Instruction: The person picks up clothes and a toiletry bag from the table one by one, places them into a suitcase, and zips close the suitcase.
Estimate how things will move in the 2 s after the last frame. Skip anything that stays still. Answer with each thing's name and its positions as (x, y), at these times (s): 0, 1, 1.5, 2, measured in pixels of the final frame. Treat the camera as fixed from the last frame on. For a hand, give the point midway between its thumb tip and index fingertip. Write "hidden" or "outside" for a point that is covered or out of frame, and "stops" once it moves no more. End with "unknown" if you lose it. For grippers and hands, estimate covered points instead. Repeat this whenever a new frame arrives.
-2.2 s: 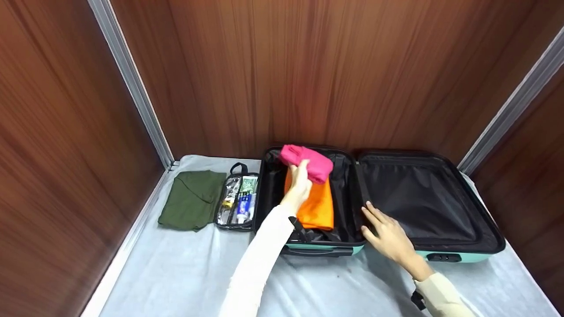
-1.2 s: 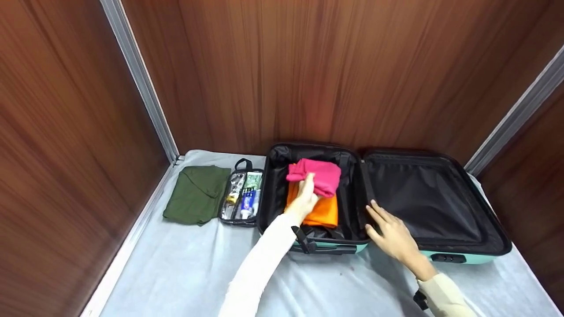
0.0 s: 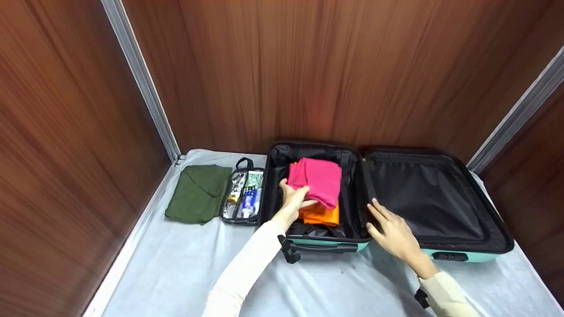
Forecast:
left hand: (303, 182) (305, 195) (300, 199) (298, 198)

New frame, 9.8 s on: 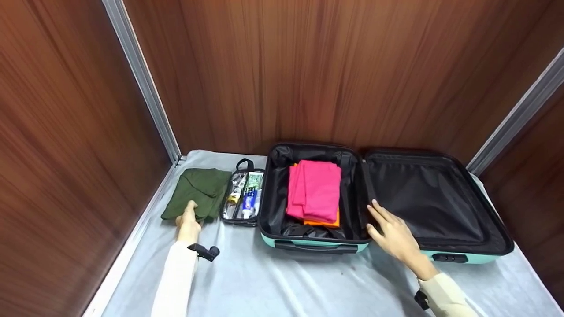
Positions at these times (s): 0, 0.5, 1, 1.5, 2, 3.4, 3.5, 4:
folded dark green garment: (196, 195) (196, 192) (195, 191) (196, 192) (197, 192) (195, 177) (195, 175) (205, 160)
left hand: (197, 206) (196, 199) (196, 202) (195, 198) (201, 200) (194, 174) (195, 171) (202, 156)

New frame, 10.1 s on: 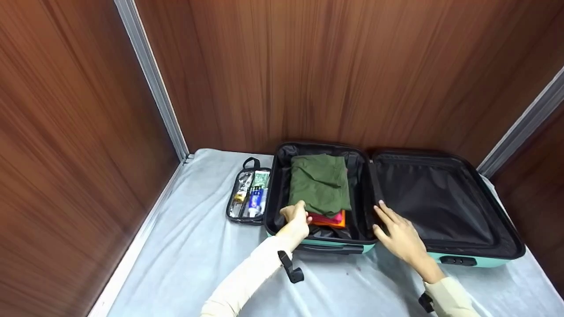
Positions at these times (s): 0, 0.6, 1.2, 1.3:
left hand: (304, 204) (301, 196) (306, 185) unknown

